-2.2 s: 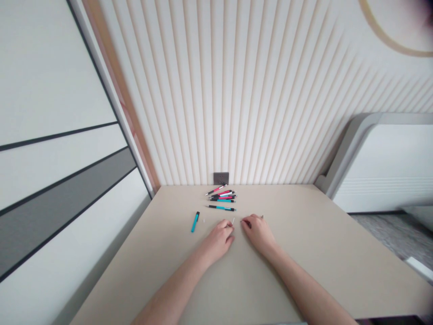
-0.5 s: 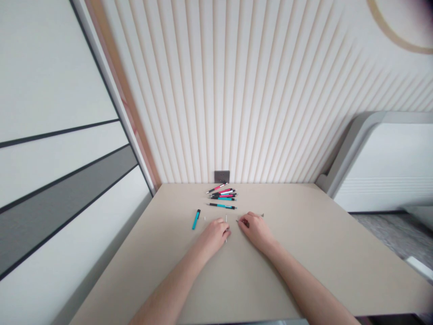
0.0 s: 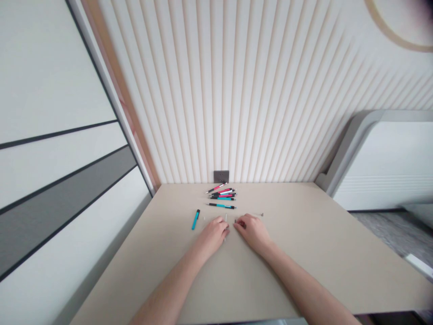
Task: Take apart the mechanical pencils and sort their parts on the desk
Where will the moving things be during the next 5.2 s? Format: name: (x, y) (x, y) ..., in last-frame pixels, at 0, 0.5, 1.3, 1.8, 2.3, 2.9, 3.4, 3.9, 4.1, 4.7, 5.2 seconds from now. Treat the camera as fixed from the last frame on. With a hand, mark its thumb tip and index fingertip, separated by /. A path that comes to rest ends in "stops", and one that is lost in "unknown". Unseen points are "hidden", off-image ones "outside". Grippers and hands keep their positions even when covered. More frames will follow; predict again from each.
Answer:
black pencil grip: (242, 224) (253, 214) (251, 220) hidden hidden hidden (248, 220) (249, 219) (247, 218) hidden hidden
left hand: (228, 231)/(230, 234) (207, 215)/(208, 214) (221, 224)/(224, 224) (227, 233)/(229, 232) (208, 216)/(213, 215) (202, 218)/(208, 220) (207, 218)/(214, 218) (207, 219)/(213, 215) (199, 214)/(203, 211) (198, 218)/(198, 216) (203, 209)/(202, 203)
right hand: (237, 224)/(237, 226) (251, 210)/(249, 214) (251, 223)/(244, 220) (240, 225)/(235, 224) (236, 225)/(234, 227) (236, 224)/(233, 226) (245, 219)/(240, 216) (250, 221)/(246, 215) (248, 221)/(244, 214) (239, 210)/(237, 209) (234, 205)/(233, 205)

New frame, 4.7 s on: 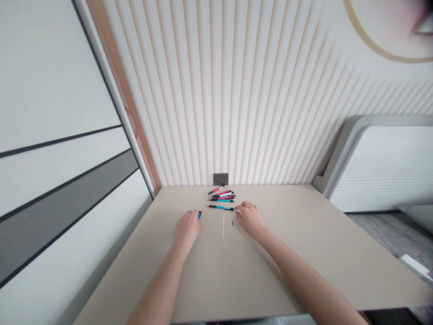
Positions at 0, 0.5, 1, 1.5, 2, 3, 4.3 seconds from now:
blue mechanical pencil barrel: (222, 208) (221, 203) (235, 214) (236, 213) (238, 216) (244, 219) (241, 214)
black pencil grip: (212, 207) (213, 202) (225, 215) (226, 214) (227, 217) (234, 220) (231, 208)
silver cone tip: (207, 206) (206, 202) (219, 216) (220, 215) (221, 217) (226, 220) (226, 220)
left hand: (198, 219)/(199, 218) (204, 210)/(203, 204) (221, 218)/(221, 219) (222, 217)/(222, 219) (223, 219)/(226, 217) (227, 224)/(227, 223) (227, 222)/(228, 222)
right hand: (239, 211)/(236, 211) (233, 206)/(232, 207) (248, 214)/(245, 215) (253, 206)/(245, 212) (249, 211)/(245, 217) (246, 220)/(244, 221) (244, 218)/(241, 214)

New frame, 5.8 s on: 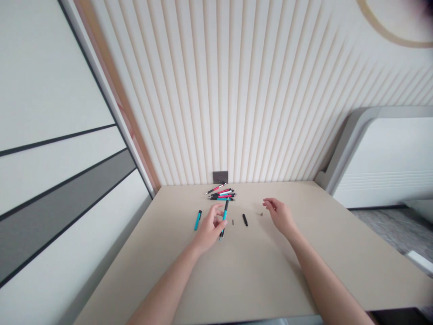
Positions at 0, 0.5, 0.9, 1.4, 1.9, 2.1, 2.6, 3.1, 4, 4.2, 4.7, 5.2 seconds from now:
black pencil grip: (227, 205) (229, 205) (233, 207) (236, 213) (239, 218) (240, 218) (244, 218) (245, 221) stops
silver cone tip: (249, 216) (265, 209) (264, 212) (263, 213) hidden hidden hidden (265, 214) stops
left hand: (226, 221)/(225, 209) (221, 215)/(225, 210) (223, 219)/(228, 211) (222, 220)/(231, 216) (225, 221)/(229, 216) (224, 220)/(227, 215) (221, 219)/(224, 217) (222, 220)/(224, 220) (221, 218)/(224, 216) stops
right hand: (266, 202)/(263, 202) (268, 211)/(266, 213) (267, 214)/(264, 214) (268, 215)/(262, 212) (251, 213)/(246, 215) (247, 217)/(248, 228) (250, 215)/(250, 229) (245, 220)/(247, 228) (243, 223)/(243, 226) (244, 221)/(241, 221) stops

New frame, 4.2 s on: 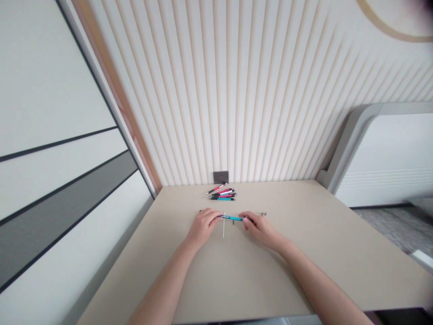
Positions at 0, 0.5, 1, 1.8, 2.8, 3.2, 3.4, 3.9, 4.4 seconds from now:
blue mechanical pencil barrel: (232, 218) (232, 218) (231, 217) (231, 217) (221, 207) (226, 218) (228, 224) (226, 218) (203, 195)
thin white inner tube: hidden hidden hidden hidden (238, 222) (230, 240) (233, 238) stops
black pencil grip: (247, 220) (248, 220) (247, 221) (248, 221) (250, 226) (246, 236) stops
left hand: (221, 218)/(224, 216) (221, 218)/(224, 216) (221, 217)/(223, 215) (221, 218)/(223, 216) (211, 209)/(213, 208) (216, 215)/(216, 219) (220, 220)/(220, 223) (218, 216)/(220, 217) (198, 203)/(197, 199)
right hand: (243, 221)/(241, 221) (242, 221)/(239, 219) (243, 221)/(238, 221) (241, 222)/(237, 218) (242, 224)/(242, 232) (237, 238)/(234, 237) (236, 233)/(232, 226) (245, 221)/(241, 222) (246, 219)/(240, 216)

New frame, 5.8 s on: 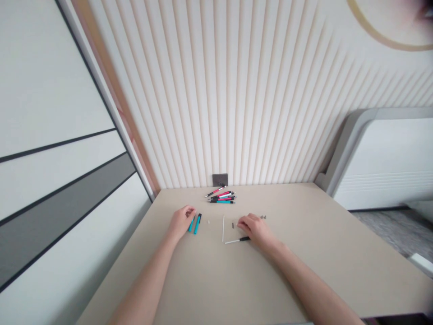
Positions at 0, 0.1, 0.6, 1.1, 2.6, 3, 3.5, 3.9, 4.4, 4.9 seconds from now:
thin white inner tube: (233, 241) (233, 241) (233, 241) (233, 241) (233, 241) (235, 243) (233, 237) (231, 229) (229, 224) (228, 225)
black pencil grip: (245, 238) (245, 238) (245, 238) (245, 238) (248, 238) (248, 240) (246, 236) (248, 229) (251, 224) (250, 227)
small white plastic piece: (237, 225) (235, 225) (230, 226) (214, 223) hidden (211, 222) stops
left hand: (197, 211)/(196, 212) (197, 212)/(197, 213) (196, 214)/(197, 216) (195, 222)/(196, 218) (220, 234)/(224, 234) (227, 242)/(226, 246) (228, 241)/(225, 243) (222, 233)/(222, 236) (218, 229)/(218, 233) (223, 235)/(222, 240)
right hand: (239, 224)/(239, 227) (237, 225)/(236, 227) (232, 227)/(230, 230) (219, 223)/(215, 226) (241, 241)/(239, 238) (242, 241)/(241, 244) (240, 236)/(238, 239) (244, 227)/(239, 229) (248, 222)/(243, 223) (245, 226)/(240, 226)

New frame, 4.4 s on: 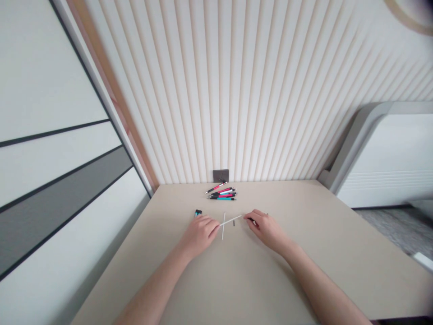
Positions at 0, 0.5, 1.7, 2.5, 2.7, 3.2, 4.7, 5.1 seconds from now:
thin white inner tube: (223, 227) (223, 227) (223, 227) (219, 218) stops
thin white inner tube: (229, 221) (228, 222) (228, 221) (221, 218) stops
black pencil grip: (252, 220) (250, 224) (249, 228) (248, 228) (248, 227) (247, 228) (244, 227) (243, 227)
left hand: (218, 226)/(218, 231) (223, 233)/(222, 238) (225, 239)/(228, 243) (225, 238)/(226, 239) (225, 239)/(226, 242) stops
right hand: (250, 220)/(244, 220) (246, 223)/(241, 224) (244, 228)/(240, 229) (244, 228)/(240, 230) (244, 228)/(239, 230) (244, 227)/(240, 228) (240, 225)/(239, 228) (240, 225)/(237, 224)

